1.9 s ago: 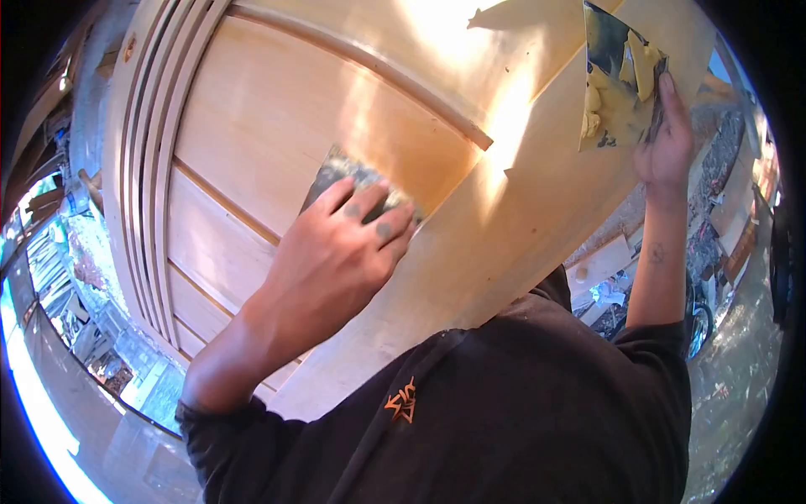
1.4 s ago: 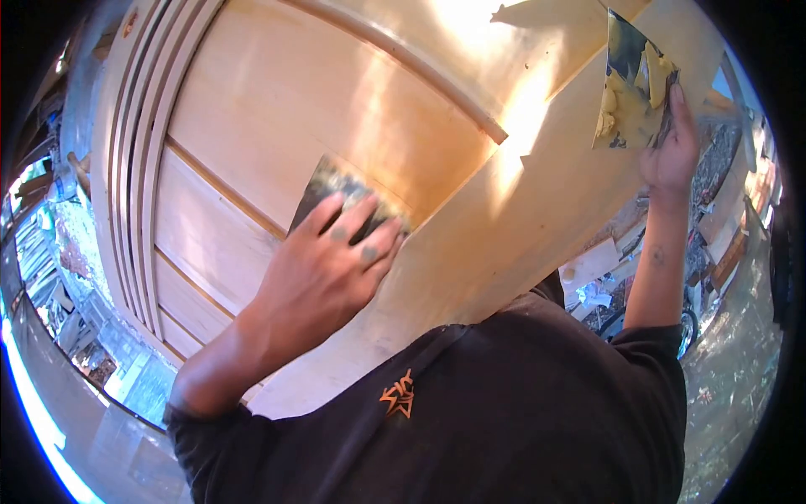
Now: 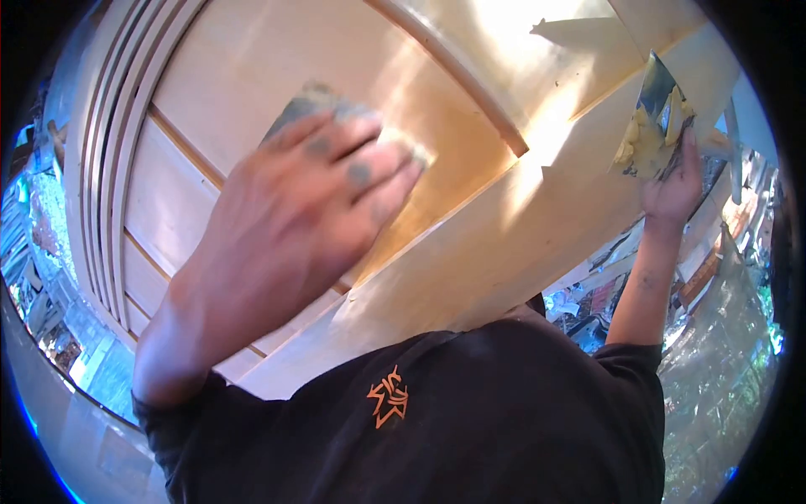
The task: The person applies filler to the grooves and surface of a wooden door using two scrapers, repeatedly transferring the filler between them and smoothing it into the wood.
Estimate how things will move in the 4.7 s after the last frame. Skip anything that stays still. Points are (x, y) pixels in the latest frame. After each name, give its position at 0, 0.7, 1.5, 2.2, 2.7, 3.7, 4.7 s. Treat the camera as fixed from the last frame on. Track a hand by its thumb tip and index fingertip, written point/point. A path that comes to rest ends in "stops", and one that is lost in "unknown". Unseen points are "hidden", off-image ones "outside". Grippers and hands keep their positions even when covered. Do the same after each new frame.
smeared metal scraper: (343, 141) (447, 119) (476, 123) (520, 93) (527, 58) (355, 303) (393, 202)
metal scraper loaded with yellow filler: (655, 122) (650, 122) (643, 124) (655, 124) (649, 123) (589, 332) (635, 147)
left hand: (362, 204)/(411, 170) (457, 195)/(498, 166) (460, 161)/(510, 163) (547, 101)/(535, 129) (471, 79)/(562, 29) (358, 320)/(392, 348) (369, 259)/(467, 215)
right hand: (690, 130)/(676, 101) (690, 132)/(677, 100) (692, 134)/(675, 103) (695, 139)/(679, 108) (693, 139)/(674, 105) (684, 327)/(667, 286) (689, 176)/(663, 144)

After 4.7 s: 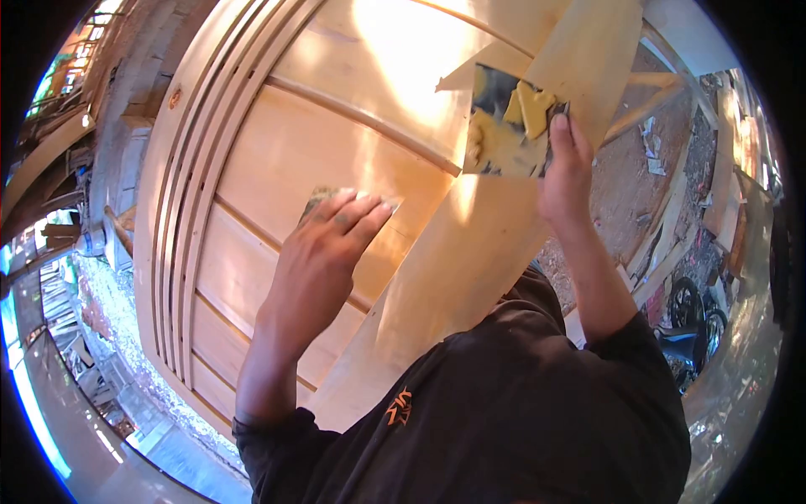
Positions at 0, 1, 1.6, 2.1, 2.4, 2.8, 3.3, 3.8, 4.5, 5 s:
smeared metal scraper: (343, 208) (335, 271) (351, 244) (354, 235) (343, 235) (337, 256) (361, 204) (330, 287) (309, 297) (289, 281)
metal scraper loaded with yellow filler: (511, 123) (535, 104) (536, 103) (537, 107) (534, 107) (534, 107) (537, 109) (551, 104) (565, 107) (570, 105)
left hand: (339, 241)/(384, 206) (343, 302)/(370, 287) (369, 283)/(389, 263) (374, 274)/(392, 250) (364, 277)/(382, 250) (354, 294)/(374, 269) (384, 244)/(400, 225) (342, 325)/(358, 304) (318, 323)/(325, 309) (302, 302)/(307, 288)
right hand: (563, 113)/(537, 107) (569, 102)/(561, 92) (567, 103)/(562, 86) (569, 103)/(561, 89) (567, 98)/(559, 85) (569, 96)/(557, 85) (565, 96)/(557, 83) (572, 98)/(563, 85) (578, 98)/(566, 84) (587, 98)/(562, 81)

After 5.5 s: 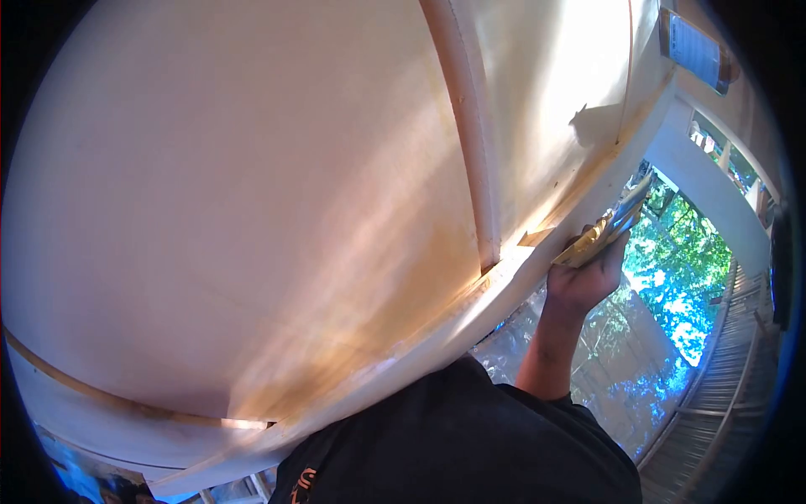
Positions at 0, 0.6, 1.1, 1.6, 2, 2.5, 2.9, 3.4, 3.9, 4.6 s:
smeared metal scraper: (101, 479) (102, 482) (107, 480) (131, 495) (206, 442) (200, 455) (221, 469) outside outside outside
metal scraper loaded with yellow filler: (607, 227) (610, 228) (612, 225) (619, 227) (596, 205) (596, 199) (598, 199) (584, 227) (549, 487) (543, 501)
left hand: (145, 501)/(146, 490) outside/(114, 493) outside/(126, 503) (163, 499)/outside (256, 469)/(270, 456) (249, 479)/(262, 458) (269, 486)/(285, 459) outside outside outside
right hand: (625, 236)/(614, 204) (620, 236)/(622, 213) (627, 245)/(622, 207) (633, 243)/(625, 210) (617, 232)/(610, 200) (625, 234)/(620, 195) (629, 233)/(622, 195) (618, 262)/(608, 216) (602, 459)/(605, 463) (599, 461)/(597, 474)

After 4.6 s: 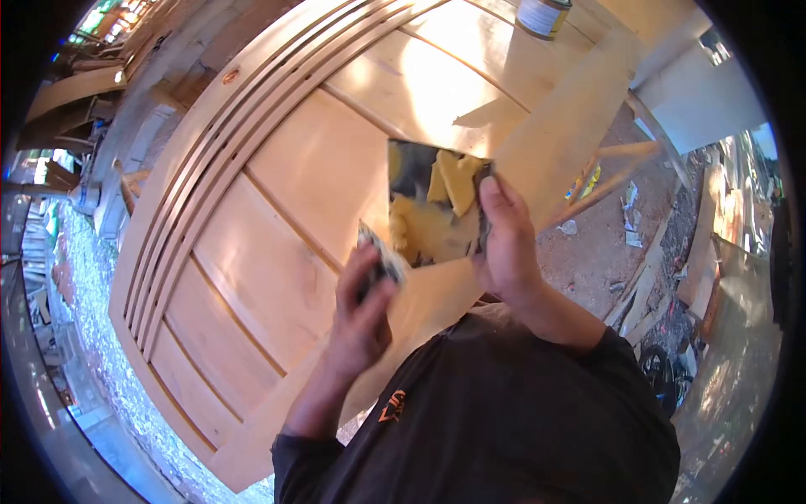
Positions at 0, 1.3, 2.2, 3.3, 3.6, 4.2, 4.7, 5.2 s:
smeared metal scraper: (378, 262) (405, 210) (417, 196) (417, 131) (417, 132) (417, 200) (436, 193) (399, 194)
metal scraper loaded with yellow filler: (436, 202) (451, 86) (468, 88) (447, 103) (448, 104) (453, 107) (457, 105) (448, 99)
left hand: (374, 291)/(390, 276) (424, 232)/(423, 196) (437, 206)/(443, 180) (446, 138)/(447, 121) (445, 139)/(444, 122) (441, 217)/(437, 186) (419, 205)/(436, 185) (406, 212)/(412, 183)
right hand: (488, 177)/(458, 167) (474, 61)/(461, 68) (483, 68)/(481, 64) (469, 81)/(456, 87) (470, 85)/(458, 88) (473, 93)/(470, 81) (476, 87)/(476, 80) (471, 73)/(458, 76)

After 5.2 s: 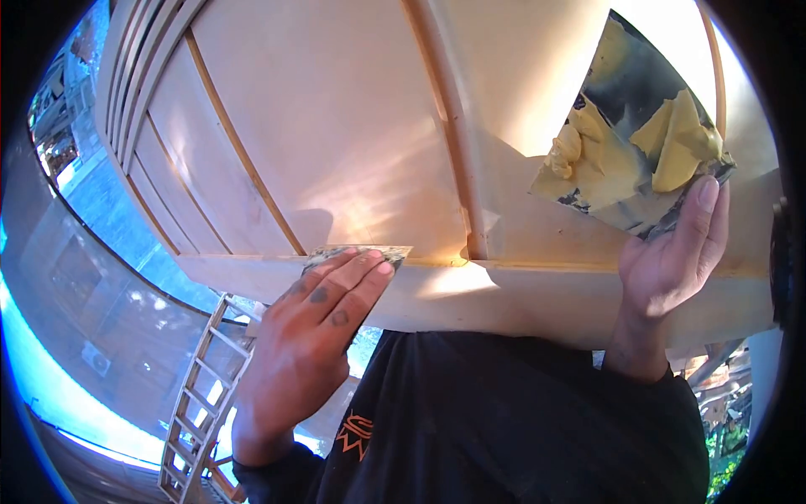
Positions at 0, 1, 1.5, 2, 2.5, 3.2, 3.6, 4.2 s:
smeared metal scraper: (359, 265) (369, 223) (373, 219) (306, 242) (359, 265) (367, 286) (348, 219) (286, 219)
metal scraper loaded with yellow filler: (630, 136) (639, 134) (643, 141) (643, 144) (639, 147) (643, 143) (642, 149) (653, 151)
left hand: (343, 311)/(385, 269) (384, 296)/(400, 273) (387, 295)/(407, 273) (314, 299)/(338, 264) (361, 316)/(393, 270) (342, 295)/(398, 270) (365, 292)/(401, 264) (316, 290)/(334, 267)
right hand: (713, 187)/(695, 135) (717, 186)/(707, 144) (720, 188)/(708, 147) (683, 198)/(713, 175) (679, 211)/(707, 185) (683, 204)/(712, 188) (682, 212)/(706, 189) (688, 202)/(718, 186)

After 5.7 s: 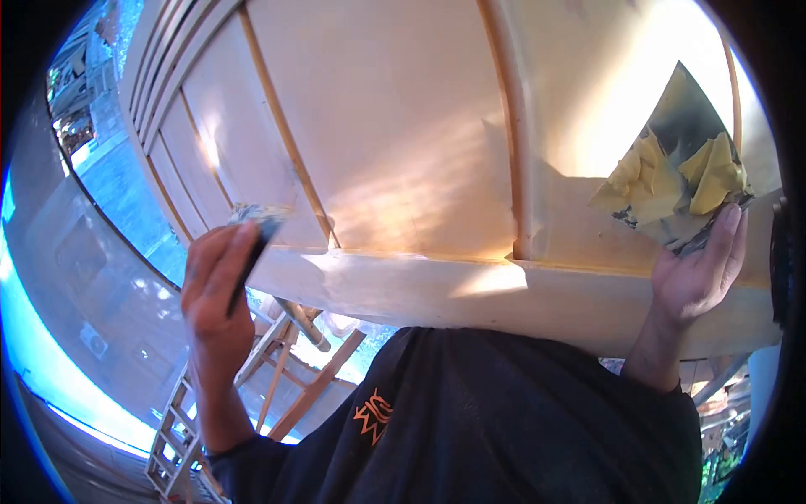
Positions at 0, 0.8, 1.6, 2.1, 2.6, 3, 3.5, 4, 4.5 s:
smeared metal scraper: (254, 246) (367, 417) (372, 396) (408, 429) (341, 454) (348, 459) (366, 441) (369, 446) (389, 423)
metal scraper loaded with yellow filler: (674, 168) (473, 301) (499, 369) (500, 366) (450, 439) (468, 420) (468, 425) (478, 420) (489, 385)
left hand: (239, 265)/(249, 226) (386, 415)/(361, 444) (385, 406)/(341, 389) (413, 421)/(400, 446) (349, 454)/(374, 463) (358, 463)/(382, 466) (378, 447)/(400, 446) (381, 455)/(415, 454) (395, 434)/(428, 426)
right hand: (706, 223)/(732, 209) (569, 309)/(515, 262) (607, 387)/(554, 360) (605, 374)/(551, 338) (536, 468)/(484, 431) (565, 445)/(514, 408) (555, 453)/(510, 407) (575, 440)/(527, 403) (572, 391)/(532, 365)

